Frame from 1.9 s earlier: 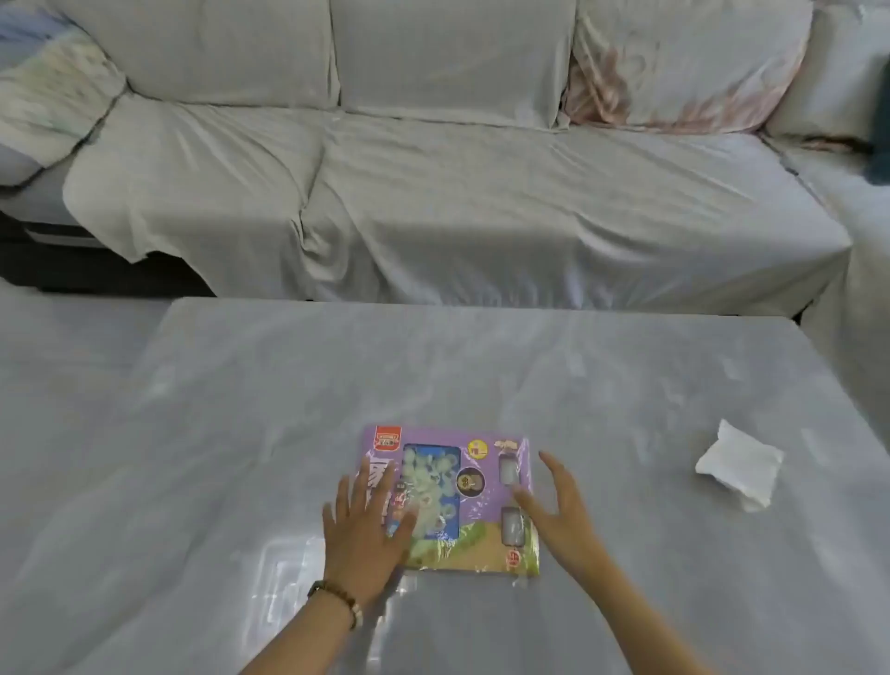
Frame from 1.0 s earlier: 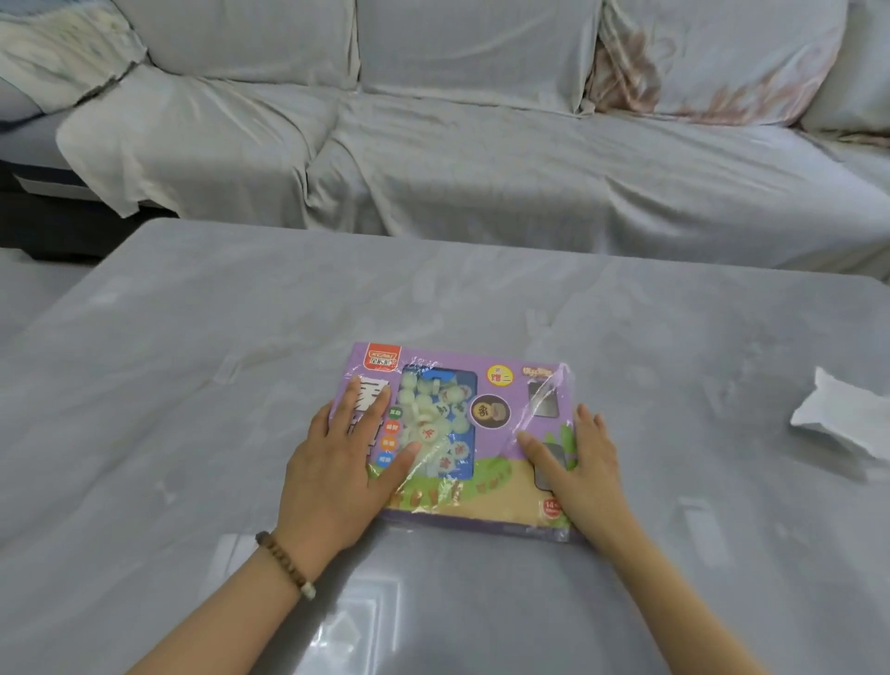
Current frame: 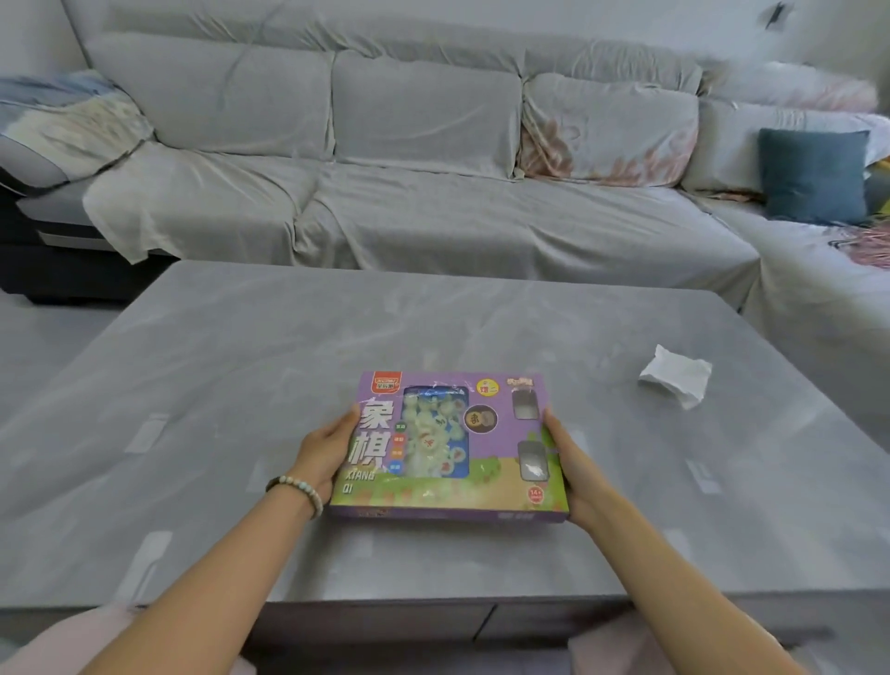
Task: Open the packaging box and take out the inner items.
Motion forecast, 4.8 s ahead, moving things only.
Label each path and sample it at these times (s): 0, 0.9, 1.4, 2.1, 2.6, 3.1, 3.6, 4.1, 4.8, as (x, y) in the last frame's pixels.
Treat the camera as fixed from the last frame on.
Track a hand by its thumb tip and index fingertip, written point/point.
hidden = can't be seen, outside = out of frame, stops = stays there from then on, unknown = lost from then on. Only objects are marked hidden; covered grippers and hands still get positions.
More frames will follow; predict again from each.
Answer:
purple xiangqi packaging box: (451, 444) (437, 440) (437, 440) (437, 440) (437, 440) (437, 440) (415, 445) (407, 438) (408, 447)
clear plastic wrapper: (453, 444) (354, 336) (477, 312) (679, 406) (726, 412) (772, 434) stops
blue plastic case with clear lid: (434, 433) (426, 425) (426, 425) (426, 425) (426, 425) (426, 425) (410, 428) (398, 418) (400, 426)
left hand: (366, 411)/(372, 426) (343, 281)/(358, 285) (452, 147)/(466, 172) (592, 340)/(577, 329) (580, 365)/(564, 348) (578, 387)/(549, 374) (443, 444)/(417, 398) (417, 425)/(399, 394) (429, 445)/(402, 399)
right hand: (535, 414)/(503, 429) (471, 380)/(478, 350) (489, 268)/(484, 267) (728, 357)/(753, 352) (660, 390)/(651, 368) (605, 380)/(615, 361) (497, 436)/(512, 442) (488, 424)/(491, 434) (536, 418)/(538, 442)

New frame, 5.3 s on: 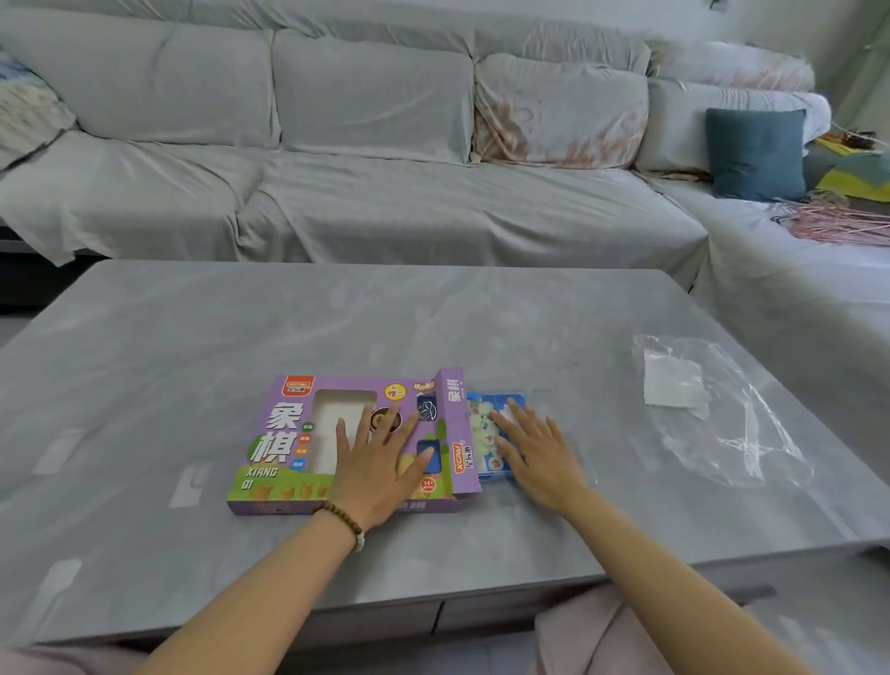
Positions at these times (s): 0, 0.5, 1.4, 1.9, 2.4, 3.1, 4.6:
purple xiangqi packaging box: (355, 443) (355, 441) (284, 358) (392, 286) (573, 272) (587, 293) (580, 295)
blue plastic case with clear lid: (480, 434) (504, 438) (494, 430) (494, 430) (494, 430) (494, 430) (457, 463)
clear plastic insert tray: (535, 438) (558, 445) (521, 438) stops
metal wire puzzle: (427, 408) hidden hidden (427, 411) hidden hidden (408, 430)
white chessboard sheet with red grid: hidden hidden (529, 430) (529, 430) (529, 430) hidden (506, 481)
left hand: (428, 451)/(415, 405) (415, 441)/(388, 400) (180, 362)/(151, 341) (297, 304)/(285, 294) (513, 294)/(507, 283) (540, 315)/(519, 307) (440, 458)/(383, 398)
right hand: (497, 436)/(497, 405) (506, 426)/(507, 407) (367, 410)/(393, 391) (470, 304)/(470, 310) (628, 281)/(638, 285) (627, 309)/(662, 312) (433, 417)/(461, 408)

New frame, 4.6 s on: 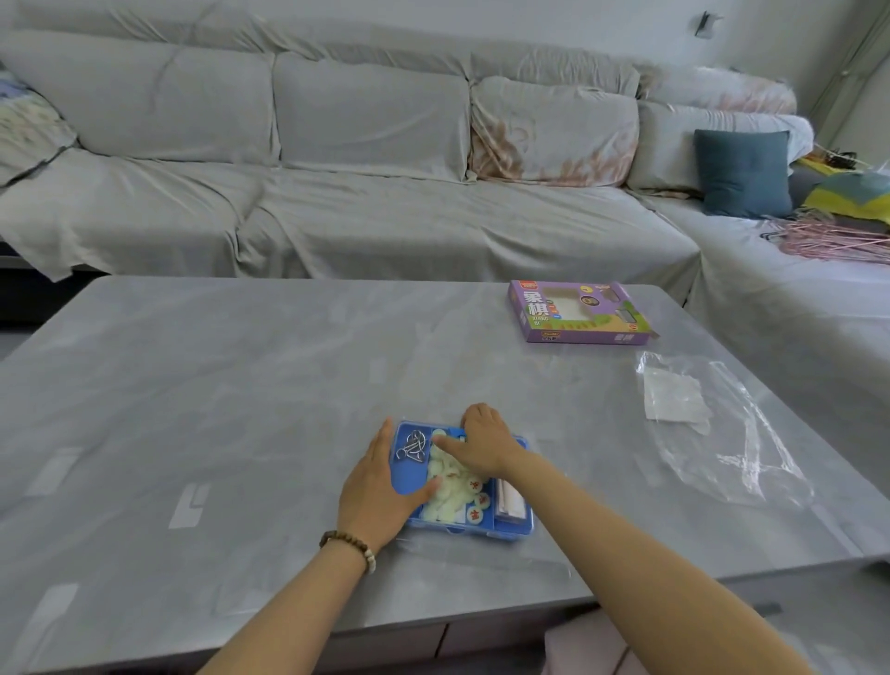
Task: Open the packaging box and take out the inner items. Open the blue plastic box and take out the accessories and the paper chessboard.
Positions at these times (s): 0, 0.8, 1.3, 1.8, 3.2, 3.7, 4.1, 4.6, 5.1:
blue plastic case with clear lid: (459, 480) (454, 430) (476, 364) (465, 377) (352, 472) stops
clear plastic insert tray: (480, 504) (524, 519) (545, 431) (593, 384) (598, 375) stops
metal wire puzzle: (412, 447) (428, 467) (479, 394) (474, 385) (291, 421) stops
white chessboard sheet with red grid: (510, 498) (502, 420) (528, 328) (525, 346) (330, 502) stops
left hand: (444, 475)/(386, 414) (428, 426)/(412, 441) (452, 370)/(467, 368) (448, 366)/(450, 372) (321, 431)/(286, 400) (345, 441)/(333, 410) (344, 441)/(334, 409) (343, 439)/(334, 408) (348, 443)/(343, 412)
right hand: (436, 434)/(463, 424) (557, 491)/(568, 482) (558, 432)/(553, 411) (605, 383)/(595, 366) (382, 448)/(394, 463) (390, 444)/(399, 463) (385, 445)/(401, 465) (389, 447)/(396, 465) (388, 456)/(400, 466)

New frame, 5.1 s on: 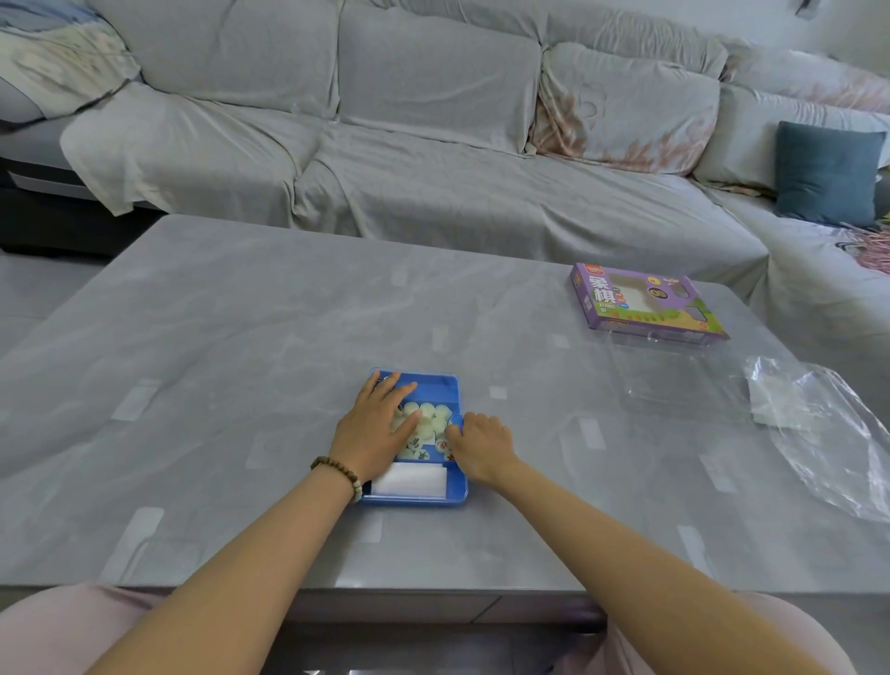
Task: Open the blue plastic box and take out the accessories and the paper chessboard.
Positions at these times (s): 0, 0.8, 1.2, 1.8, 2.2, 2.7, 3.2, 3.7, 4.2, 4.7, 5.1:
blue plastic case with clear lid: (416, 437) (415, 436) (415, 434) (425, 417) stops
metal wire puzzle: (396, 380) (396, 380) (396, 380) (396, 380) (396, 380) (396, 380) (390, 352) (588, 385) (666, 436) (649, 424) (653, 430)
left hand: (419, 408)/(413, 376) (453, 471)/(411, 386) (468, 476)/(411, 385) (328, 344)/(326, 332) (335, 399)/(282, 369) (371, 396)/(358, 374) (374, 397)/(359, 375) (553, 378)/(558, 388) (621, 410)/(631, 413) (592, 402)/(598, 394) (456, 391)/(452, 372)
right hand: (454, 426)/(465, 437) (446, 430)/(462, 437) (462, 445)/(466, 437) (477, 410)/(469, 406) (440, 428)/(442, 412) (402, 372)/(417, 377) (397, 357)/(401, 369) (575, 376)/(570, 385) (671, 437)/(670, 429) (644, 449)/(646, 415) (532, 412)/(523, 385)

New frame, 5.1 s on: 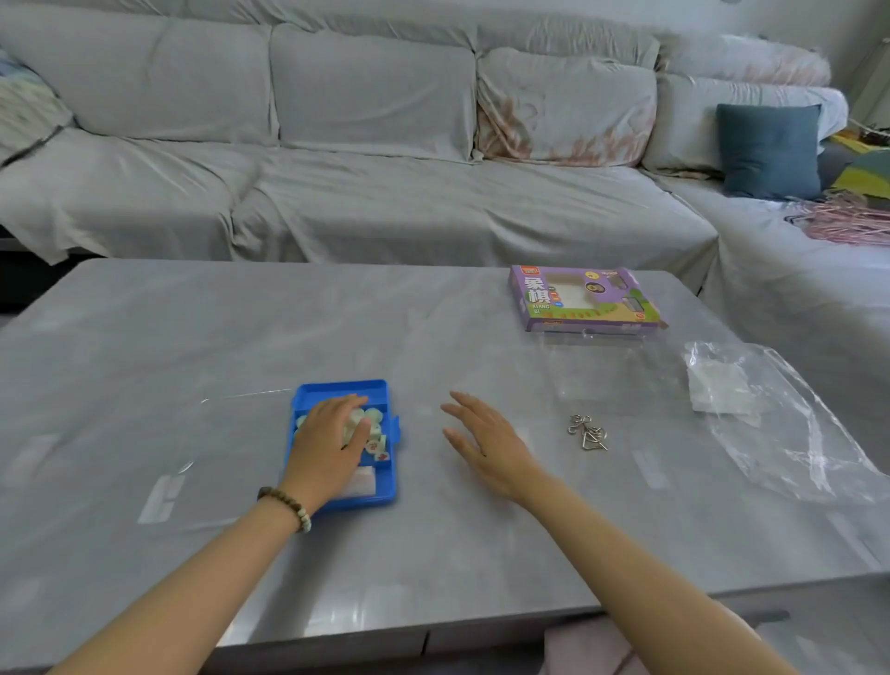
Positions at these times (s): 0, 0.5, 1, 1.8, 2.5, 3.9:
blue plastic case with clear lid: (342, 443) (312, 442) (125, 441) (118, 437) stops
white chessboard sheet with red grid: (356, 483) (356, 483) (97, 481) (155, 379) (219, 285) (293, 325)
left hand: (365, 416)/(365, 395) (287, 445)/(283, 407) (95, 451)/(90, 417) (153, 354)/(143, 385) (223, 270)/(260, 282) (282, 283)/(303, 260)
right hand: (445, 429)/(441, 401) (305, 432)/(317, 412) (114, 482)/(126, 467) (206, 349)/(191, 356) (238, 311)/(237, 289) (325, 283)/(314, 287)

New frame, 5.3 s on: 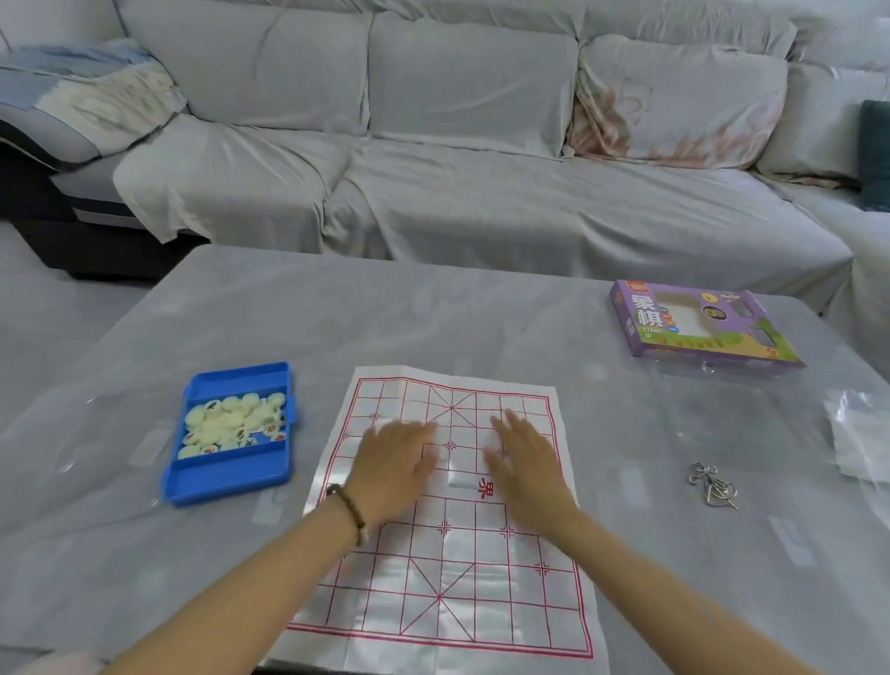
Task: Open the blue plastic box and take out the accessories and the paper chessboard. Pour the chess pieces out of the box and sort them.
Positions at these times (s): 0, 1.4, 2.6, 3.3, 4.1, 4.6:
blue plastic case with clear lid: (234, 430) (234, 430) (216, 394) stops
white chessboard sheet with red grid: (448, 512) (449, 410) (450, 402) stops
handful of pale round chess pieces: hidden hidden (212, 389) (208, 392) (235, 500) (242, 492)
left hand: (435, 441)/(437, 414) (399, 375)/(388, 337) (137, 381)/(160, 376) (118, 426)/(132, 408) (148, 441)/(142, 417) (156, 440)/(144, 412)
right hand: (485, 445)/(495, 410) (463, 369)/(472, 340) (188, 392)/(212, 397) (184, 388)/(210, 406) (214, 503)/(216, 467) (225, 491)/(238, 442)

